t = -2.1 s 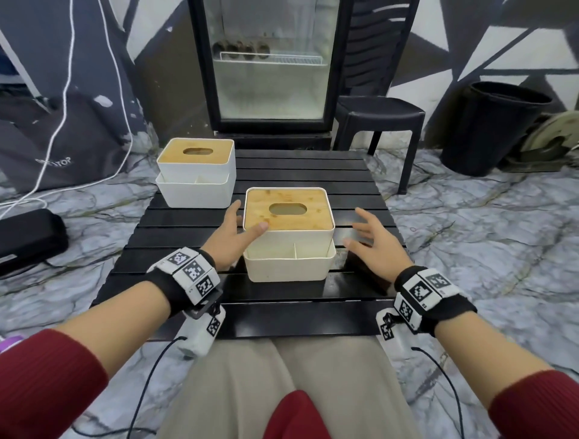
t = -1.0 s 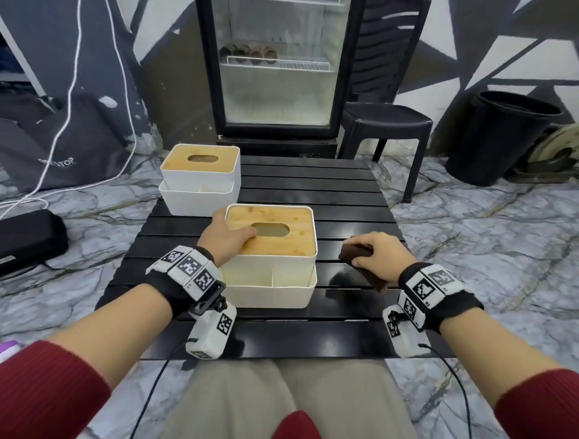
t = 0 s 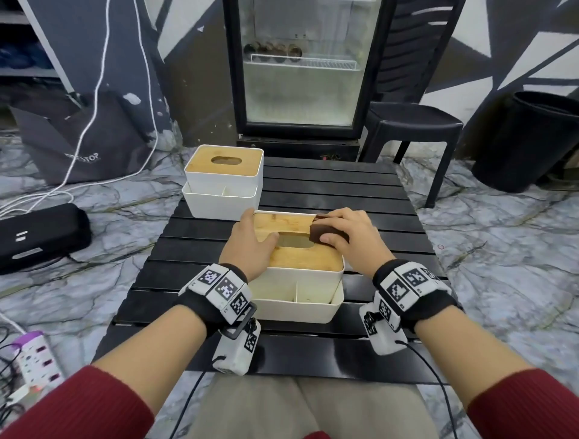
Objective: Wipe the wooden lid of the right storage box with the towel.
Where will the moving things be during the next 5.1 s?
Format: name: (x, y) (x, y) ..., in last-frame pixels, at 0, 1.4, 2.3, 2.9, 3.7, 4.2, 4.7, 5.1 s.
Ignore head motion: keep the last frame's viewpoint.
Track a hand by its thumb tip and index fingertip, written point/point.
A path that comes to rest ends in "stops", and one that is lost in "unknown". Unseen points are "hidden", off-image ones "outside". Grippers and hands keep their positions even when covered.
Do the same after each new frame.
white storage box with wooden lid: (296, 266) (297, 267) (297, 258) (304, 260) stops
dark brown folded towel: (326, 233) (323, 230) (339, 239) (329, 273) (336, 220) (335, 243) (332, 269) (335, 234)
left hand: (273, 230)/(253, 207) (273, 231)/(253, 207) (309, 242)/(271, 206) (307, 240)/(288, 211) (309, 241)/(298, 209) stops
right hand: (322, 232)/(312, 221) (323, 233)/(310, 219) (334, 241)/(332, 224) (321, 275)/(310, 260) (331, 222)/(326, 212) (329, 244)/(318, 229) (327, 270)/(317, 254) (331, 236)/(322, 223)

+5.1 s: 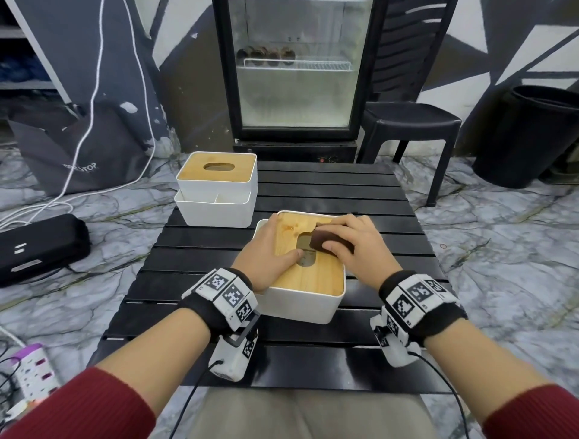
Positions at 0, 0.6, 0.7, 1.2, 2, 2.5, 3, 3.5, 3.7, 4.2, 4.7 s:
dark brown folded towel: (329, 240) (331, 225) (332, 226) (338, 264) (331, 258) (331, 236) (326, 274) (329, 252) (330, 238) (332, 235) (316, 270)
left hand: (303, 248)/(290, 215) (302, 247)/(287, 213) (302, 253)/(281, 218) (279, 242)/(256, 206) (285, 238)/(266, 211) (285, 238)/(266, 211) (286, 239)/(266, 210) (285, 238)/(266, 210) (285, 238)/(266, 210) (279, 234)/(252, 212) (295, 239)/(264, 219)
right hand: (325, 241)/(315, 228) (326, 227)/(317, 213) (328, 227)/(321, 212) (328, 259)/(323, 240) (323, 261)/(313, 247) (326, 238)/(317, 225) (316, 276)/(306, 261) (322, 255)/(312, 238) (325, 242)/(314, 228) (327, 238)/(322, 222) (312, 268)/(302, 250)

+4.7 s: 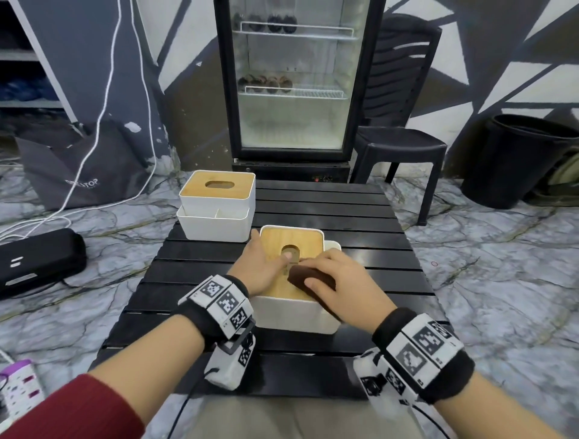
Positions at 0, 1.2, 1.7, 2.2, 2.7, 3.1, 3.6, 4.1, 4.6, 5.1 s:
dark brown folded towel: (309, 280) (322, 243) (302, 290) (314, 265) (322, 244) (331, 241) (333, 271) (386, 293) (378, 314) (379, 314)
left hand: (290, 251)/(261, 233) (291, 254)/(276, 228) (290, 254)/(277, 229) (291, 254)/(275, 226) (290, 253)/(277, 229) (279, 260)/(255, 233) (281, 248)/(251, 227) (283, 248)/(254, 226) (287, 249)/(262, 228) (354, 275)/(340, 245)
right hand: (306, 278)/(296, 261) (319, 245)/(310, 237) (302, 295)/(292, 278) (310, 271)/(300, 257) (318, 245)/(310, 235) (328, 242)/(328, 231) (325, 268)/(319, 256) (378, 285)/(369, 267) (381, 331)/(366, 296) (385, 331)/(369, 297)

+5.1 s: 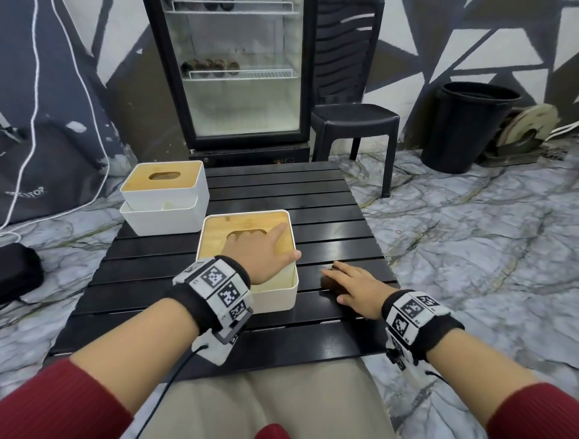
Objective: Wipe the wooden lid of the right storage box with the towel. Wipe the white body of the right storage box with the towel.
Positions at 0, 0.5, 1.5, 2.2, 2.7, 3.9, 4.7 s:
white storage box with wooden lid: (248, 261) (246, 261) (252, 226) (258, 228) (258, 230) (245, 227) (255, 229)
dark brown folded towel: (332, 282) (332, 282) (277, 257) (296, 206) (304, 198) (259, 226) (281, 183)
left hand: (298, 248)/(286, 221) (301, 246)/(288, 221) (238, 211)/(237, 175) (245, 219)/(247, 179) (240, 224)/(244, 182) (235, 212)/(235, 176) (248, 223)/(248, 178)
right hand: (338, 297)/(322, 268) (341, 294)/(321, 268) (280, 265)/(266, 244) (301, 212)/(289, 194) (302, 195)/(292, 179) (258, 233)/(250, 212) (279, 191)/(272, 172)

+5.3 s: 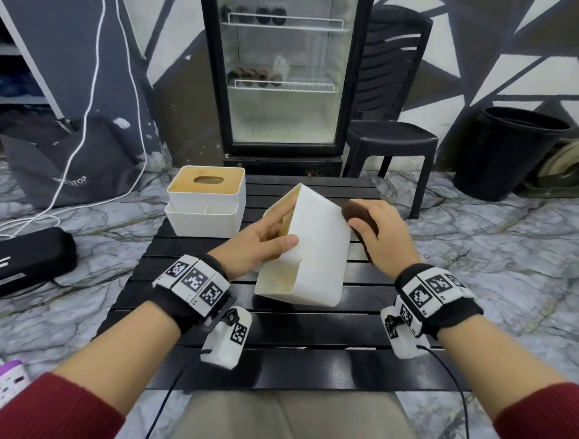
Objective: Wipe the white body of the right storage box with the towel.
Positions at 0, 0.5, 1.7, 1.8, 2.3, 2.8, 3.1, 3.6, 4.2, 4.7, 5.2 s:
white storage box with wooden lid: (305, 246) (296, 244) (300, 248) (300, 248) (292, 243) (285, 244) (291, 244) (299, 246) (300, 249) (296, 252) (284, 251)
dark brown folded towel: (357, 216) (300, 256) (321, 195) (325, 196) (351, 215) (314, 230) (307, 224) (314, 199) (335, 201) (341, 218) (331, 257)
left hand: (298, 239)/(300, 193) (290, 234)/(293, 191) (292, 254)/(296, 202) (292, 253)/(297, 201) (288, 239)/(283, 192) (297, 225)/(291, 184) (300, 234)/(295, 187) (304, 254)/(305, 200) (293, 259)/(300, 206) (287, 273)/(286, 197) (283, 232)/(281, 197)
right hand: (353, 220)/(350, 202) (302, 264)/(294, 237) (316, 200)/(314, 182) (321, 202)/(320, 184) (346, 216)/(344, 199) (309, 235)/(305, 214) (306, 235)/(304, 209) (314, 209)/(311, 183) (333, 206)/(333, 192) (337, 216)/(335, 194) (324, 263)/(320, 241)

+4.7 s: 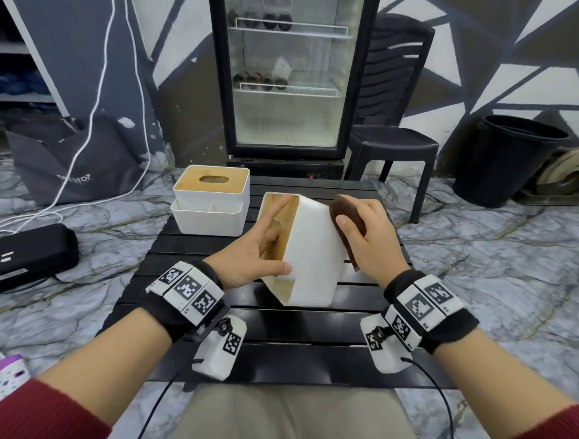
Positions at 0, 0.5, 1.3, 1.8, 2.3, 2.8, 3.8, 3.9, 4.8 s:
white storage box with wooden lid: (301, 249) (288, 248) stops
dark brown folded towel: (345, 218) (335, 255) (333, 251) (345, 232) (355, 227) (293, 257) (326, 211) (329, 211) (328, 231)
left hand: (292, 269)/(292, 196) (289, 230)/(287, 196) (283, 239)/(296, 214) (283, 238)/(296, 213) (283, 238)/(295, 211) (283, 239)/(295, 212) (280, 239)/(294, 211) (279, 239)/(293, 211) (284, 234)/(295, 215)
right hand: (341, 216)/(339, 194) (327, 261)/(324, 240) (327, 256)/(324, 238) (342, 230)/(338, 216) (353, 221)/(350, 209) (289, 268)/(292, 240) (324, 218)/(323, 198) (325, 217)/(323, 197) (323, 237)/(320, 217)

